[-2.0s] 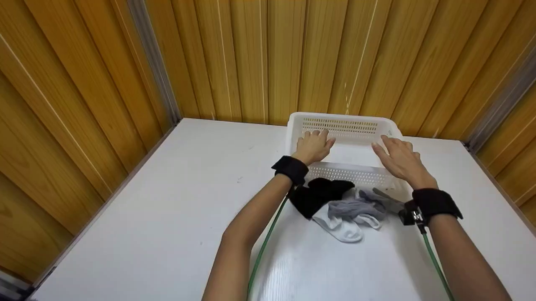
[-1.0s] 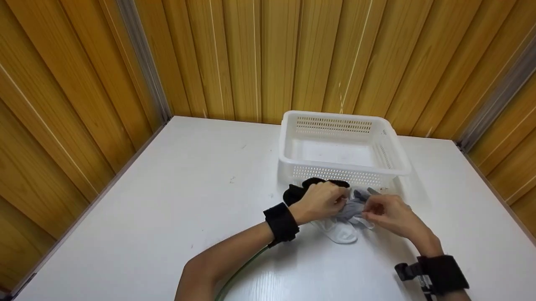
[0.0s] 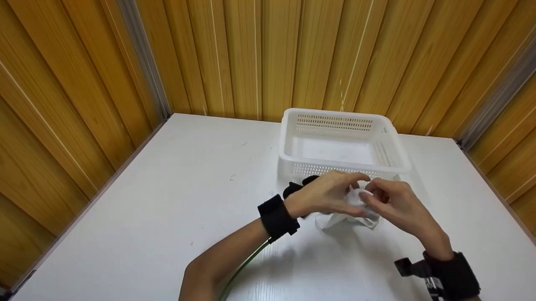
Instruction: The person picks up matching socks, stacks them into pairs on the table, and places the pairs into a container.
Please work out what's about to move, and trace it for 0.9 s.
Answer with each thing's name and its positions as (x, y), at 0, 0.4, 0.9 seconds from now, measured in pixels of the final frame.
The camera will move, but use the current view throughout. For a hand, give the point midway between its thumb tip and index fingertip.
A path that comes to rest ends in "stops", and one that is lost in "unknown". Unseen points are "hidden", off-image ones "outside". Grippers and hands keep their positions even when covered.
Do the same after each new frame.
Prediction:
white sock: (350, 209) (355, 188) (354, 177)
left hand: (373, 200) (371, 171) (359, 154)
right hand: (369, 201) (370, 182) (369, 192)

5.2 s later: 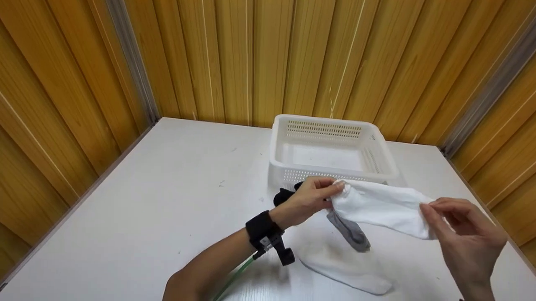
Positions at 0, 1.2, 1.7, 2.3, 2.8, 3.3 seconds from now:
white sock: (345, 269) (345, 269) (345, 269) (345, 269) (348, 267) (362, 192)
white sock: (383, 207) (364, 237) (347, 263) (346, 264) (346, 258) (357, 184)
left hand: (350, 191) (329, 228) (316, 246) (309, 252) (313, 243) (322, 181)
right hand: (437, 210) (407, 236) (383, 264) (386, 271) (388, 273) (403, 200)

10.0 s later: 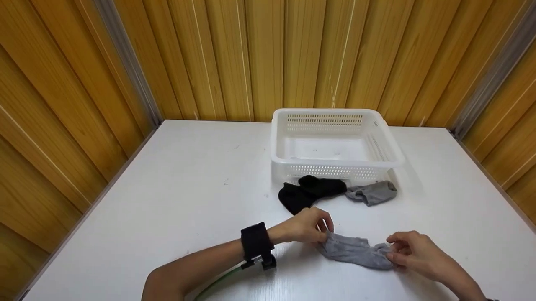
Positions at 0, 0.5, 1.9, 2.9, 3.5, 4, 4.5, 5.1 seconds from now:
gray sock: (372, 193) (372, 193) (364, 205) (363, 200) (368, 205) (367, 210) (370, 221) (358, 246)
left hand: (331, 238) (335, 224) (360, 200) (351, 189) (349, 186) (348, 187) (349, 203) (340, 234)
right hand: (390, 253) (377, 208) (392, 207) (386, 198) (396, 213) (398, 205) (402, 213) (393, 239)

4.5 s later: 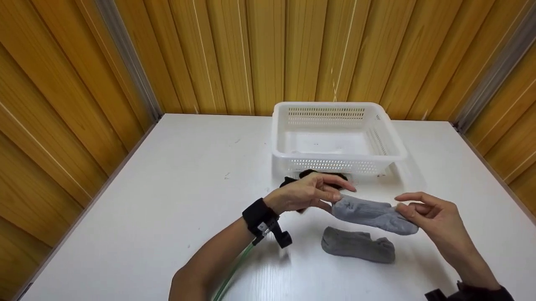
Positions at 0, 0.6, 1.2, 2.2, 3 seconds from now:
gray sock: (358, 246) (358, 246) (358, 246) (356, 259) (354, 192)
gray sock: (374, 215) (360, 240) (358, 243) (359, 248) (360, 184)
left hand: (351, 197) (342, 228) (331, 230) (340, 245) (334, 182)
right hand: (404, 207) (394, 233) (394, 243) (393, 255) (403, 190)

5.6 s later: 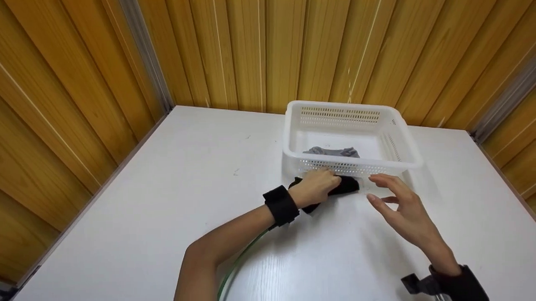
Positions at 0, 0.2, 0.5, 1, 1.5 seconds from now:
black sock: (342, 185) (345, 183) (354, 186) (371, 189) (376, 196)
left hand: (335, 191) (338, 183) (363, 175) (381, 176) (353, 173)
right hand: (374, 191) (374, 194) (371, 197) (380, 197) (416, 205)

